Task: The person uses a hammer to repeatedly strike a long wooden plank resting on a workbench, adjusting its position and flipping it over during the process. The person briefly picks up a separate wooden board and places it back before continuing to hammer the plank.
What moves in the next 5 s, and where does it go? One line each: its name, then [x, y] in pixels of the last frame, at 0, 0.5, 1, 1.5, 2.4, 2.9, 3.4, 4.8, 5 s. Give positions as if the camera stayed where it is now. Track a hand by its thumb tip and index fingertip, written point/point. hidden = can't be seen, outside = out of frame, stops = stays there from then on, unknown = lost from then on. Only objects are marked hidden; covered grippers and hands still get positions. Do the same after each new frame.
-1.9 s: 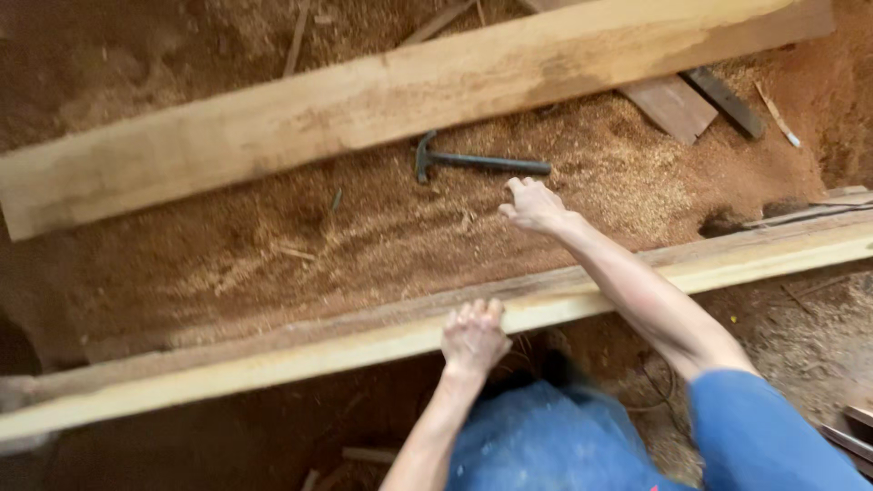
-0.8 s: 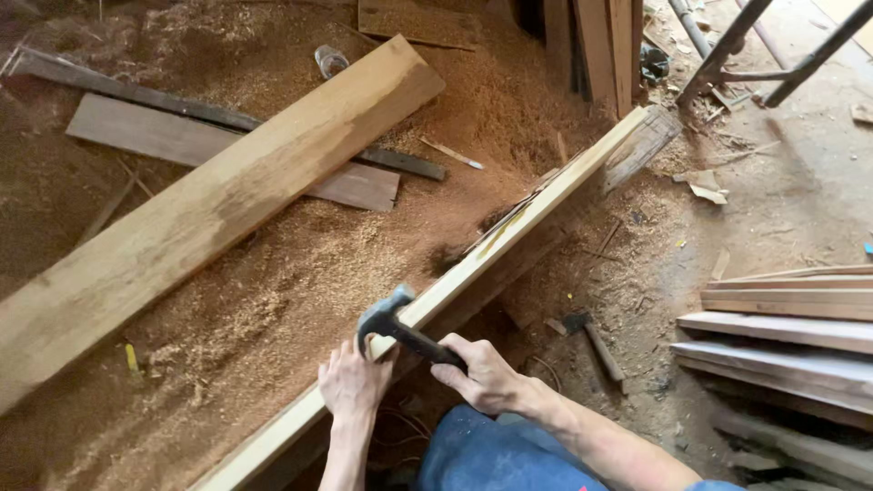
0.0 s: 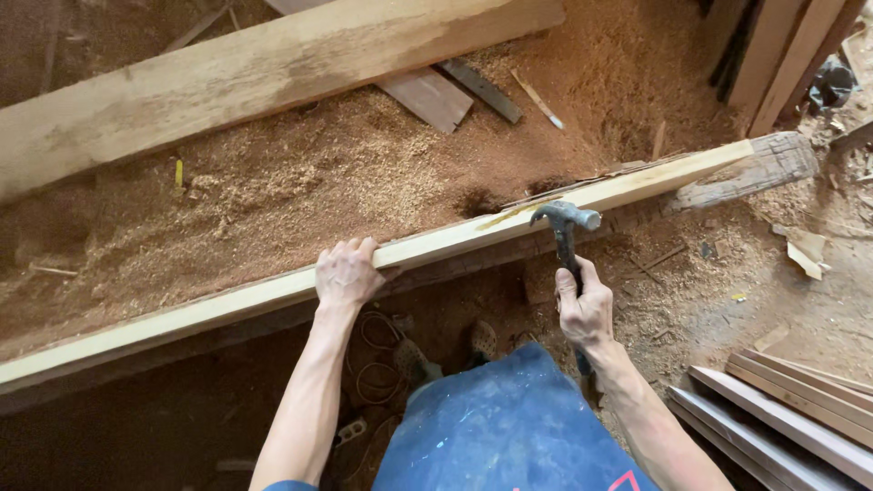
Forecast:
claw hammer with black handle: [570, 266] [527, 260] [516, 247] [529, 247] [589, 240] [664, 214] [683, 239] [719, 220] [740, 207]
long pale wooden plank: [273, 293] [279, 295] [279, 287] [282, 296] [290, 291] [282, 287] [274, 275] [320, 292] [325, 292]
left hand: [390, 272]/[373, 250] [416, 253]/[405, 250] [409, 255]/[408, 250] [406, 252]/[407, 249] [406, 253]/[403, 250] [396, 252]/[397, 247] [402, 249]/[397, 246] [441, 250]/[434, 248] [441, 257]/[438, 248]
right hand: [558, 269]/[563, 261] [515, 260]/[521, 262] [509, 246]/[519, 255] [528, 248]/[534, 262] [579, 242]/[578, 257] [642, 230]/[627, 241] [644, 238]/[627, 250] [700, 211]/[683, 231] [732, 215]/[710, 227]

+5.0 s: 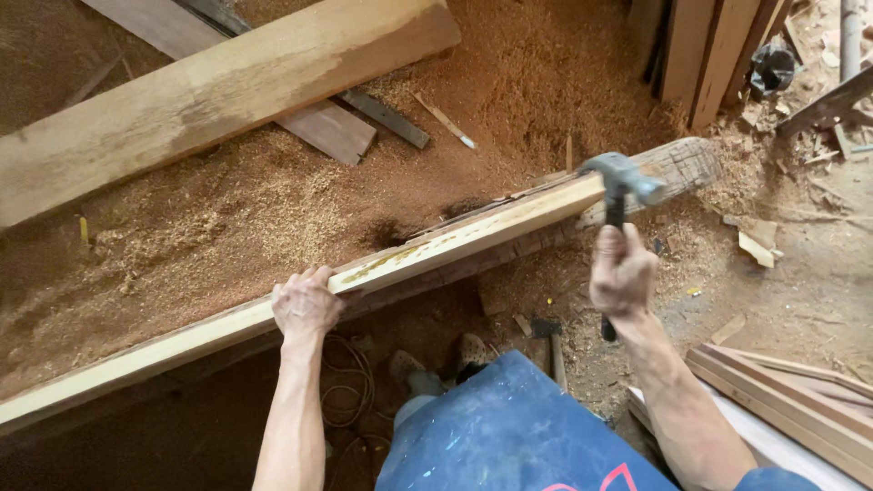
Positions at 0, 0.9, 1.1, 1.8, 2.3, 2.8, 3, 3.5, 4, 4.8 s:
claw hammer with black handle: [614, 224] [538, 251] [475, 280] [328, 313] [303, 310] [263, 308] [198, 358] [111, 396] [65, 405] [15, 424]
long pale wooden plank: [198, 340] [189, 335] [171, 350] [154, 348] [130, 348] [101, 353] [89, 358] [80, 359] [72, 367] [47, 371]
left hand: [333, 287]/[330, 277] [366, 282]/[344, 270] [325, 288]/[323, 276] [241, 309]/[243, 308] [236, 306]/[238, 307] [191, 322]/[188, 318] [155, 338]/[147, 333] [60, 371]/[51, 369] [52, 378]/[45, 375] [38, 373]/[29, 374]
right hand: [605, 234]/[595, 243] [533, 269]/[531, 280] [474, 294]/[467, 296] [315, 309]/[343, 313] [296, 322]/[322, 333] [254, 332]/[281, 334] [176, 390]/[204, 369] [76, 404]/[124, 390] [45, 417]/[91, 401] outside/[30, 431]

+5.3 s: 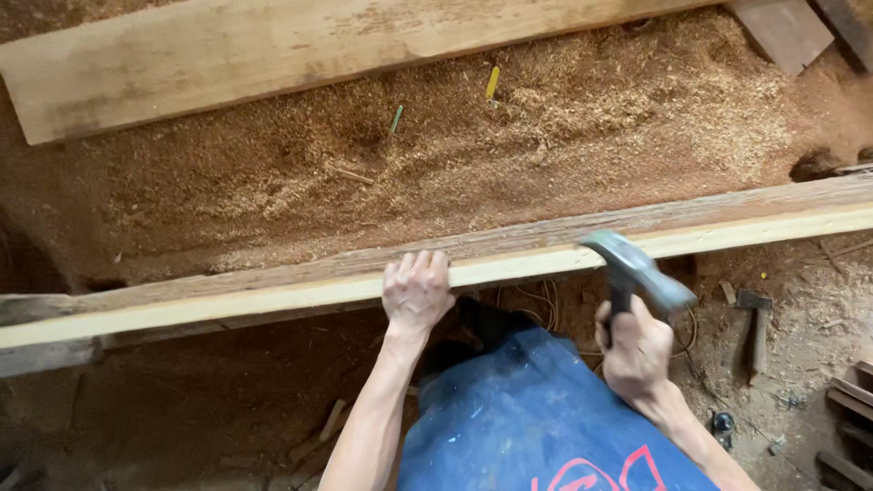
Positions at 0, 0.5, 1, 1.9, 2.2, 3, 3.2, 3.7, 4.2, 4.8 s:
claw hammer with black handle: [622, 303] [582, 337] [500, 348] [412, 329] [354, 313] [239, 341] [213, 345] [163, 332] [104, 347] [49, 365]
long pale wooden plank: [552, 262] [541, 269] [541, 260] [494, 279] [465, 288] [385, 319] [344, 334] [285, 361] [153, 402] [199, 383]
left hand: [436, 270]/[440, 267] [408, 283]/[409, 279] [307, 285]/[309, 283] [309, 284]/[312, 285] [256, 289]/[258, 291] [182, 301]/[187, 305] [138, 314]/[140, 312] [102, 314]/[101, 304] [74, 347]/outside [97, 332]/[15, 325]
right hand: [625, 320]/[602, 321] [567, 351]/[560, 348] [480, 364]/[480, 348] [402, 347]/[399, 352] [349, 334]/[360, 352] [224, 351]/[257, 362] [201, 367]/[232, 379] [152, 360]/[184, 364] [90, 373]/[142, 372] [41, 386]/[85, 369]

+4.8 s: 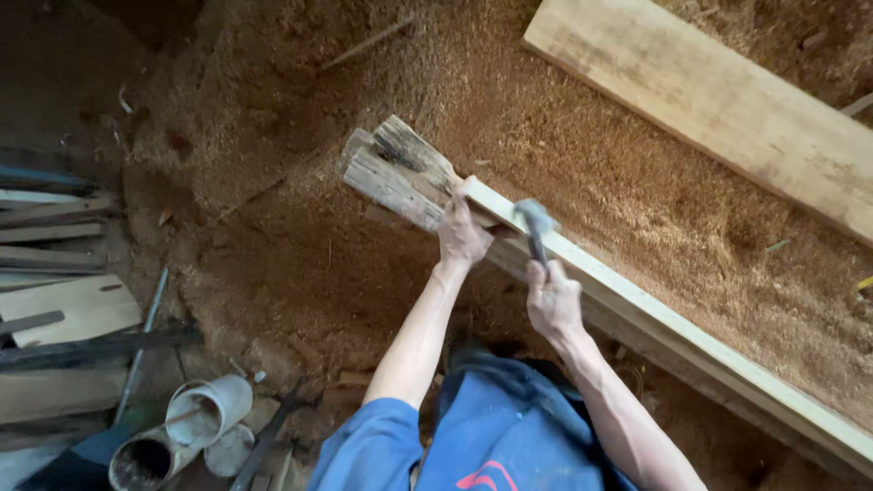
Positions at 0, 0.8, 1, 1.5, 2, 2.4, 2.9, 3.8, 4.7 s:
claw hammer with black handle: [539, 252] [503, 229] [558, 238] [633, 327] [747, 419] [813, 461] [824, 486] outside outside
long pale wooden plank: [764, 385] [761, 379] [756, 370] [844, 413] outside outside outside [868, 469] outside
left hand: [514, 235]/[467, 182] [490, 229]/[471, 190] [495, 230]/[469, 187] [499, 240]/[471, 211] [596, 299]/[603, 248] [702, 365]/[746, 344] [718, 388]/[755, 371] [747, 421]/[775, 387] outside
right hand: [545, 269]/[547, 273] [500, 233]/[506, 248] [553, 256]/[540, 270] [623, 335]/[610, 344] [742, 424]/[713, 426] [819, 477]/[793, 473] outside outside outside

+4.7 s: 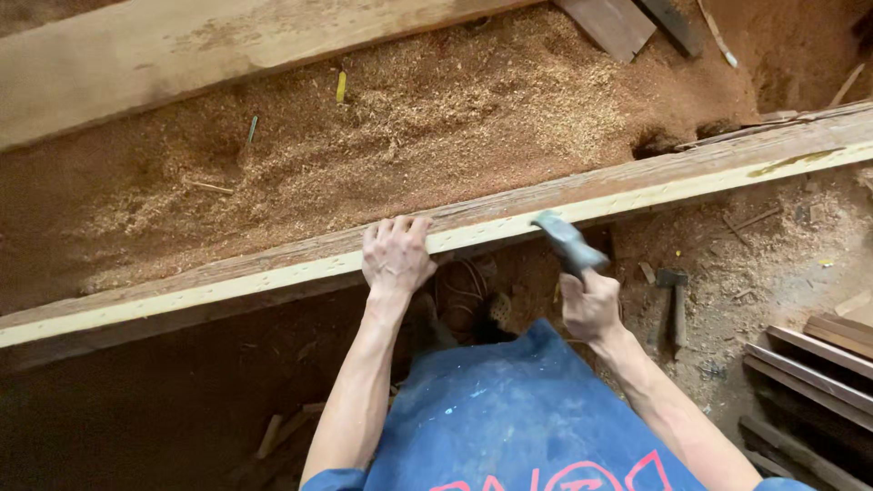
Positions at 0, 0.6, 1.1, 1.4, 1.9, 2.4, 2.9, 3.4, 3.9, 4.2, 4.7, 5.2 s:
claw hammer with black handle: [574, 269] [584, 266] [724, 266] [718, 239] [726, 220] [739, 252] [656, 271] [591, 264] [529, 158] [386, 178] [307, 195] [367, 183]
long pale wooden plank: [443, 241] [499, 234] [508, 228] [499, 230] [503, 226] [511, 227] [491, 252] [600, 197] [332, 174] [270, 220] [323, 222] [334, 215]
left hand: [432, 257]/[424, 225] [471, 260]/[437, 225] [527, 243]/[496, 224] [548, 232]/[518, 212] [558, 232]/[518, 222] [565, 233]/[526, 217] [610, 245]/[544, 215] [740, 171]/[621, 143] [108, 105]/[158, 72] [105, 268]/[127, 194] [274, 258]/[300, 196] [314, 243]/[272, 257]
right hand: [566, 278]/[568, 280] [581, 277]/[577, 298] [729, 276]/[688, 283] [717, 242]/[696, 255] [726, 229]/[709, 251] [750, 246]/[710, 265] [644, 248]/[627, 257] [595, 233]/[580, 221] [441, 183]/[488, 187] [342, 222]/[370, 211] [311, 225]/[325, 204] [366, 199]/[378, 190]

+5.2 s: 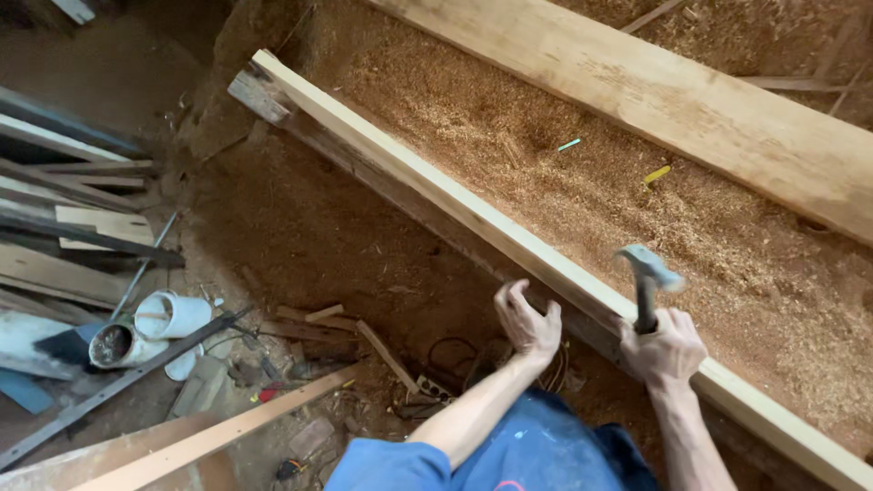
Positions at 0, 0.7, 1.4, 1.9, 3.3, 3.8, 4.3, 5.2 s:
claw hammer with black handle: [647, 307] [649, 312] [617, 333] [629, 346] [617, 316] [638, 332] outside outside
long pale wooden plank: [593, 297] [581, 294] [600, 328] [609, 335] [599, 313] [607, 329] [707, 409] [726, 435]
left hand: [559, 298]/[524, 275] [579, 263]/[580, 268] [583, 313]/[571, 296] [585, 312]/[588, 302] [582, 296]/[563, 287] [568, 297]/[559, 286] [781, 490]/[768, 441] outside
right hand: [631, 314]/[650, 320] [627, 329]/[648, 334] [627, 347]/[644, 353] [633, 360]/[656, 361] [615, 336]/[640, 337] [621, 345]/[659, 347] outside outside

